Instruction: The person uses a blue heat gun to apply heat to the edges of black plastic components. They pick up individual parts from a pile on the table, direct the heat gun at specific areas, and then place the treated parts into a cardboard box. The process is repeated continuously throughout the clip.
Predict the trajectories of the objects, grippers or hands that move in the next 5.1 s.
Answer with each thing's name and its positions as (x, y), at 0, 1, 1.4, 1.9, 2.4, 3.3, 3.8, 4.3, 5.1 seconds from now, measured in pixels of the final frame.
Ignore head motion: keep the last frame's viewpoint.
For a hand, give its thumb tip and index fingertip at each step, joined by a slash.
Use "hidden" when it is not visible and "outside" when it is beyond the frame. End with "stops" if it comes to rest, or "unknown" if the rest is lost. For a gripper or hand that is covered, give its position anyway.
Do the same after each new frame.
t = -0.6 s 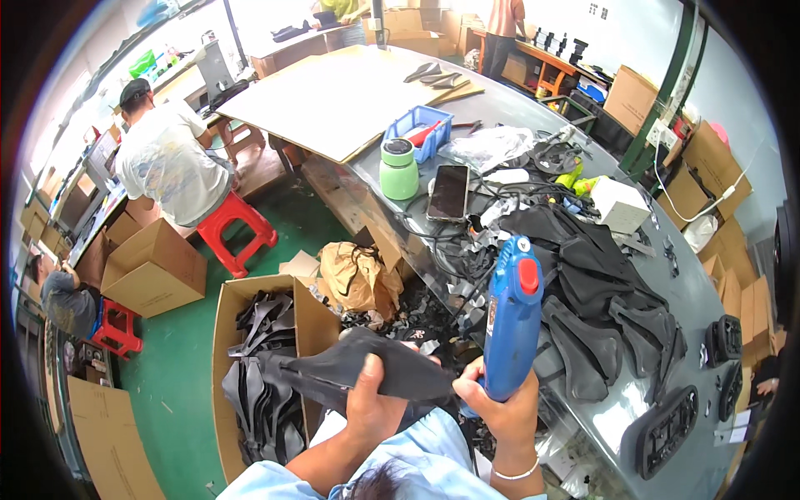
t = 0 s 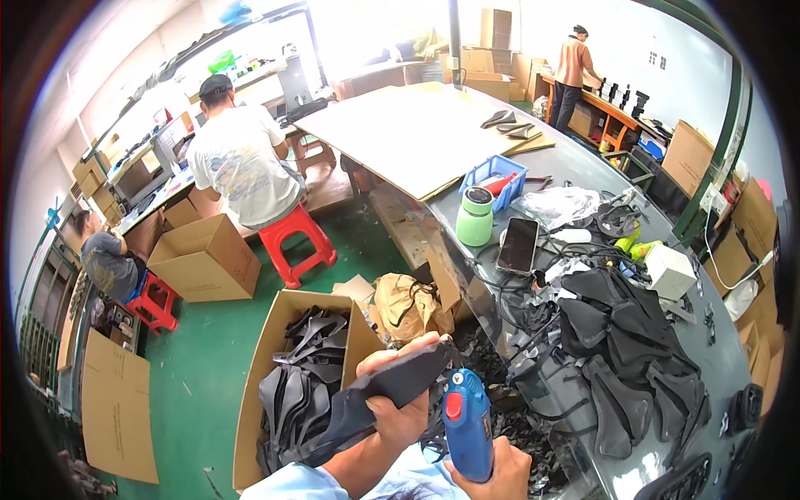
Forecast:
blue handheld power tool with red button: (468, 425) (476, 430) (473, 429) (471, 429) (469, 429) (467, 438) (454, 433) (469, 435) (488, 434)
black two-winged molded part: (369, 397) (348, 366) (343, 371) (345, 377) (353, 336) (398, 385) (400, 380) (363, 410) (345, 378)
left hand: (368, 406)/(391, 351) (371, 361)/(409, 336) (416, 370)/(429, 344) (425, 371)/(425, 348) (437, 383)/(440, 357) (457, 401)/(464, 388) (426, 392)/(455, 346) (414, 379)/(415, 347) (421, 388)/(434, 365)
right hand: (448, 467)/(488, 455) (474, 468)/(501, 459) (475, 465)/(501, 458) (469, 467)/(495, 458) (471, 466)/(498, 458) (453, 487)/(483, 466) (443, 481)/(471, 459) (460, 475)/(493, 464) (478, 474)/(508, 463)

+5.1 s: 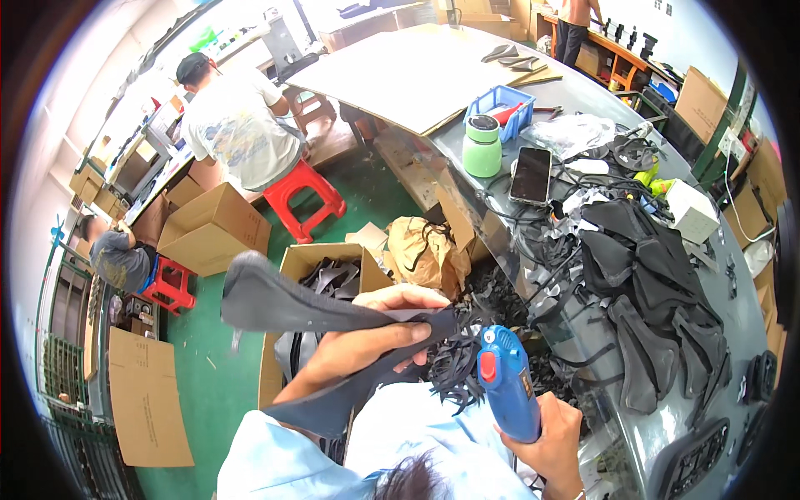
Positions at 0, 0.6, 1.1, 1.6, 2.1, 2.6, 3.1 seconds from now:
blue handheld power tool with red button: (509, 384) (483, 399) (462, 398) (479, 381) (473, 382) (478, 374) (463, 389)
black two-winged molded part: (344, 327) (326, 281) (346, 297) (370, 301) (378, 327) (393, 319) (416, 336)
left hand: (430, 333)/(444, 306) (430, 356)/(450, 340) (444, 365)/(463, 337) (401, 290)/(387, 254) (418, 317)/(399, 284) (435, 322)/(427, 287) (442, 355)/(461, 329)
right hand: (499, 429)/(531, 417) (498, 436)/(521, 428) (471, 437)/(501, 429) (478, 428)/(505, 413) (462, 433)/(494, 416) (481, 413)/(506, 402) (470, 427)/(496, 413)

